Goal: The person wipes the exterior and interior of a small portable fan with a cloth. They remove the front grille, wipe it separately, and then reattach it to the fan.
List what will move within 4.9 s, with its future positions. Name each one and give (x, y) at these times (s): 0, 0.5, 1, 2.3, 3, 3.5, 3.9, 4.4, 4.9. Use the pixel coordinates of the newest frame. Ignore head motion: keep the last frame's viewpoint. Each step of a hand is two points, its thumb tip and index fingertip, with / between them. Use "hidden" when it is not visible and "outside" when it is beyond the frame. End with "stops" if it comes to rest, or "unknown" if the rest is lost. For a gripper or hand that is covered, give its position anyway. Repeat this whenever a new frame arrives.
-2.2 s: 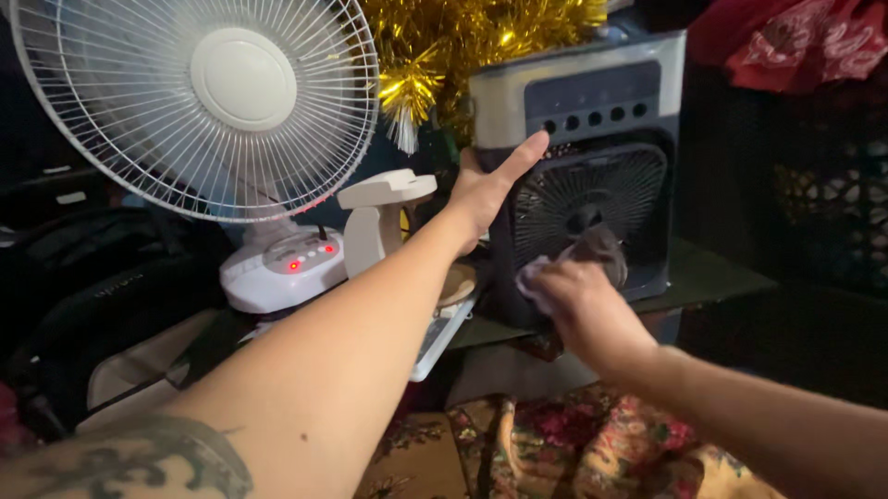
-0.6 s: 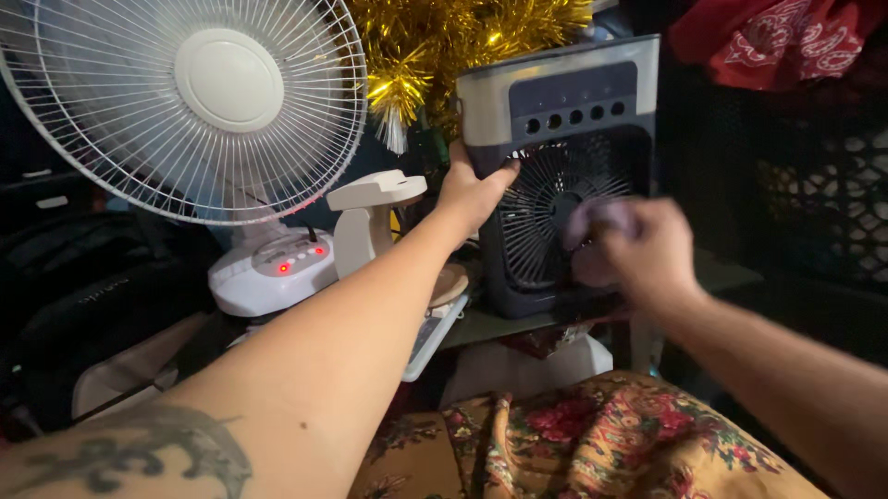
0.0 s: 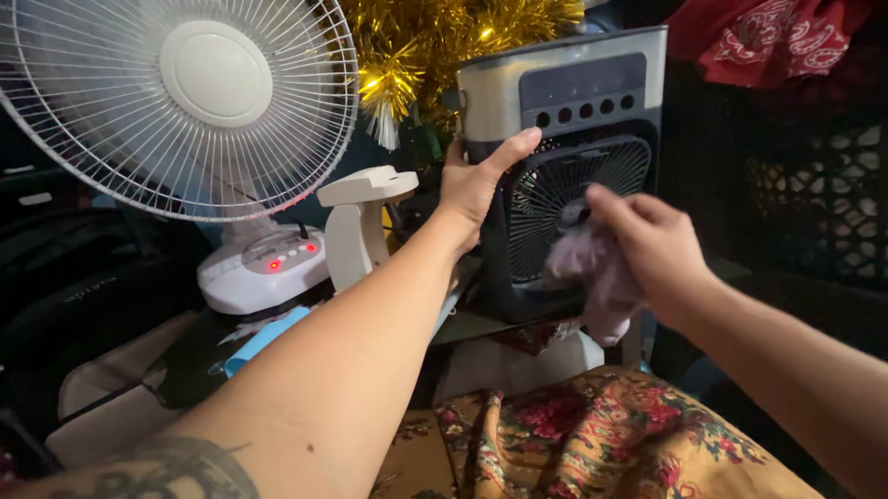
purple cloth: (597, 272) (577, 211) (578, 205) (591, 186) (584, 195) (582, 201) (584, 216) (568, 207) (562, 203)
dark square fan grille: (577, 209) (581, 164) (578, 155) (557, 209) (559, 209) (558, 210) (554, 213) (573, 178) (573, 185)
left hand: (530, 135)/(501, 124) (528, 136)/(494, 129) (537, 142)/(494, 123) (518, 141)/(518, 133) (519, 140)/(492, 129) (522, 143)/(490, 131) (522, 141)/(503, 131) (522, 149)/(485, 125) (522, 154)/(481, 116)
right hand: (593, 189)/(591, 212) (586, 143)/(565, 158) (598, 147)/(572, 159) (576, 159)/(576, 134) (582, 160)/(581, 143) (575, 166)/(582, 144) (577, 142)/(588, 143) (578, 144)/(556, 156) (576, 139)/(549, 149)

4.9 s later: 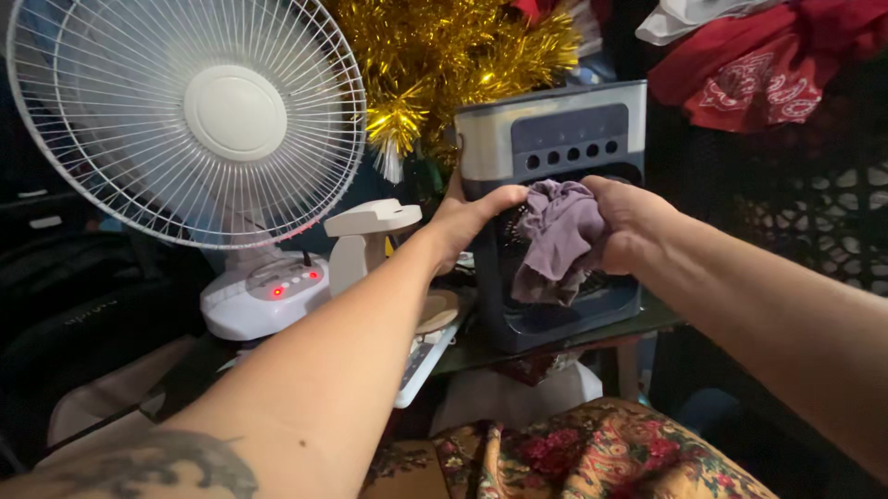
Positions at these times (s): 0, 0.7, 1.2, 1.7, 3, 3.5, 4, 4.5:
purple cloth: (559, 238) (647, 392) (659, 406) (715, 384) (810, 318) (796, 283) (871, 364) (817, 388)
dark square fan grille: (569, 222) (590, 300) (603, 311) (638, 286) (714, 244) (765, 215) (752, 238) (762, 217)
left hand: (520, 194)/(482, 155) (515, 196)/(435, 218) (492, 210)/(472, 220) (489, 203)/(457, 213) (486, 205)/(458, 224) (546, 230)/(531, 183) (675, 262)/(670, 275) (733, 288)/(663, 241)
right hand: (572, 179)/(546, 187) (646, 306)/(633, 314) (660, 326)/(638, 343) (721, 312)/(701, 320) (749, 255)/(763, 245) (803, 199)/(804, 208) (885, 267)/(857, 276) (852, 291)/(824, 296)

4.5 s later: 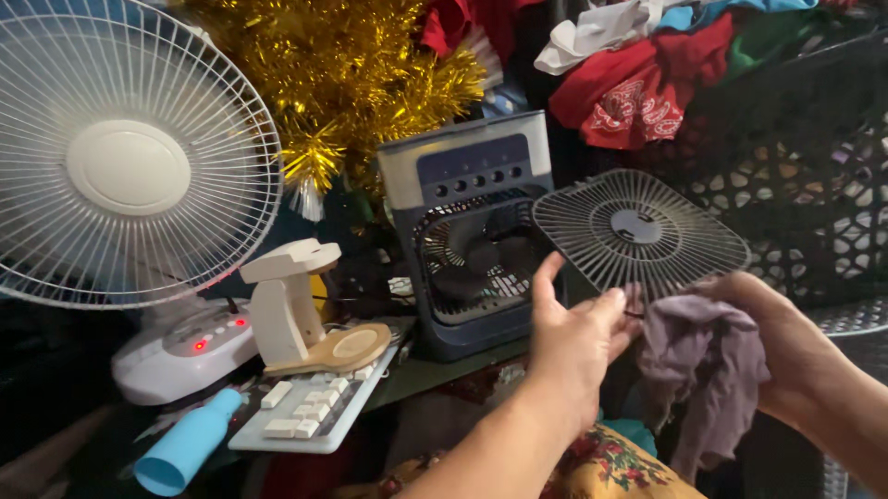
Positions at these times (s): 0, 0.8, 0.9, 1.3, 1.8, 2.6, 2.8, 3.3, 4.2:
purple cloth: (701, 374) (667, 263) (643, 295) (654, 287) (688, 272) (643, 277) (612, 315) (677, 244) (612, 244)
dark square fan grille: (638, 233) (652, 304) (667, 291) (664, 298) (670, 296) (612, 274) (624, 258) (668, 316) (673, 330)
left hand: (618, 297)/(564, 260) (654, 345)/(618, 289) (638, 343)/(630, 293) (634, 353)/(609, 292) (636, 340)/(601, 286) (590, 324)/(563, 271) (578, 331)/(553, 272) (614, 353)/(593, 287) (607, 351)/(584, 290)
right hand: (714, 288)/(695, 294) (658, 277)/(663, 249) (654, 311)/(638, 270) (651, 313)/(637, 278) (669, 289)/(682, 263) (624, 308)/(628, 289) (619, 323)/(620, 299) (647, 250)/(658, 237) (607, 258)/(614, 245)

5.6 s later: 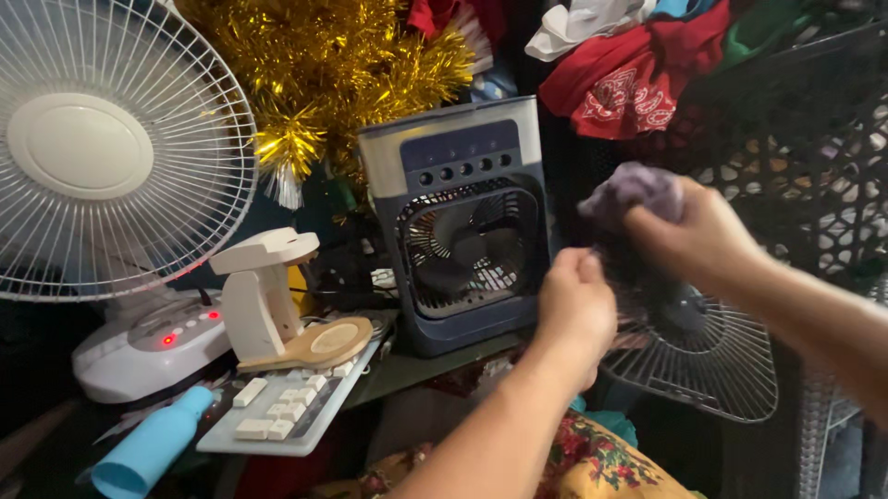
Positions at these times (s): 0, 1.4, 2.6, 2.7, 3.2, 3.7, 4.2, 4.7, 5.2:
purple cloth: (635, 208) (624, 269) (550, 249) (577, 254) (623, 234) (677, 211) (645, 289) (595, 266) (676, 264)
dark square fan grille: (683, 333) (586, 278) (580, 234) (570, 229) (590, 266) (617, 272) (574, 259) (570, 245) (606, 255)
left hand: (591, 251)/(602, 253) (518, 260)/(531, 251) (525, 229)/(527, 214) (501, 232)/(511, 223) (518, 246)/(529, 237) (528, 248)/(539, 238) (508, 252)/(517, 242) (503, 261)/(509, 249) (536, 265)/(547, 253)
right hand: (625, 222)/(616, 199) (641, 280)/(632, 254) (570, 285)/(564, 261) (604, 281)/(583, 243) (625, 253)/(619, 229) (666, 220)/(665, 203) (644, 287)/(642, 262) (605, 298)/(597, 276) (656, 203)/(649, 198)

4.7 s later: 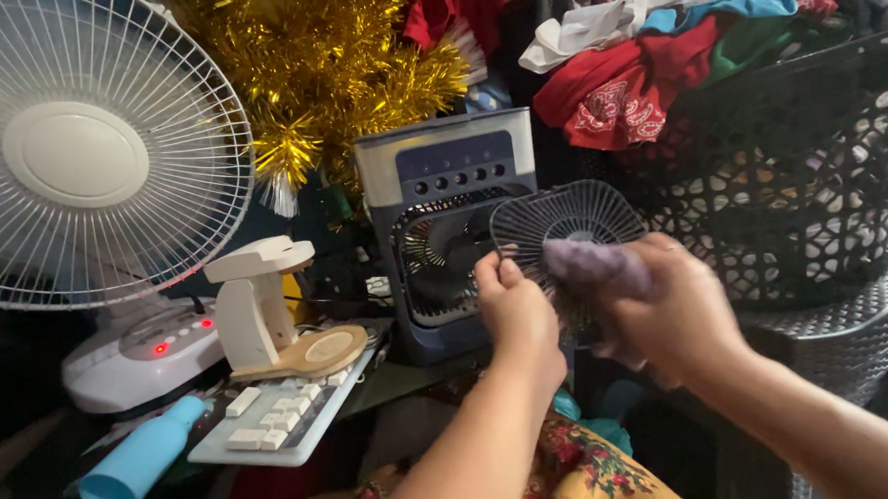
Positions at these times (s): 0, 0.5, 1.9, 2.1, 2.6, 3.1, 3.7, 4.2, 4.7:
purple cloth: (597, 270) (678, 269) (683, 233) (655, 238) (759, 203) (719, 241) (742, 265) (635, 298) (627, 251)
dark square fan grille: (572, 249) (608, 260) (648, 284) (627, 286) (635, 304) (643, 312) (654, 298) (620, 319) (620, 304)
left hand: (505, 265)/(511, 253) (539, 269)/(549, 257) (593, 273)/(599, 262) (586, 261)/(593, 245) (574, 277)/(582, 258) (569, 274)/(580, 257) (573, 263)/(583, 254) (542, 236)/(622, 275) (565, 262)/(624, 261)
right hand: (606, 302)/(599, 280) (658, 208)/(651, 203) (713, 246)/(704, 206) (679, 267)/(682, 223) (740, 210)/(719, 191) (684, 223)/(676, 236) (711, 247)/(699, 252) (614, 359)/(607, 294) (626, 288)/(626, 259)

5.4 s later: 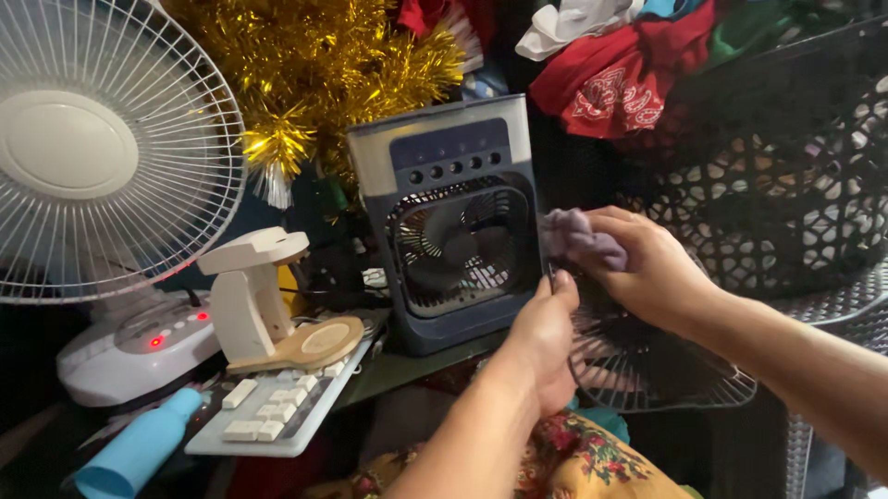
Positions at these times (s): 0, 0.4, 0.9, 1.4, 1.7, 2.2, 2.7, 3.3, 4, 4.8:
purple cloth: (583, 243) (678, 195) (661, 283) (579, 299) (654, 255) (615, 285) (692, 236) (668, 273) (607, 251) (710, 283)
dark square fan grille: (645, 340) (650, 322) (667, 332) (597, 251) (604, 284) (581, 281) (609, 286) (607, 284) (578, 281) (569, 242)
left hand: (564, 280)/(593, 275) (563, 283)/(572, 281) (579, 257)/(614, 263) (507, 257)/(534, 247) (527, 267)/(552, 262) (524, 275)/(551, 265) (522, 270)/(548, 265) (536, 257)/(534, 258) (512, 262)/(538, 253) (491, 252)/(504, 250)
right hand: (584, 256)/(580, 232) (668, 151)/(666, 151) (607, 199)/(604, 196) (595, 334)/(558, 291) (641, 250)/(634, 225) (635, 282)/(615, 218) (682, 246)/(679, 206) (650, 256)/(660, 208) (613, 241)/(587, 201) (659, 216)/(657, 224)

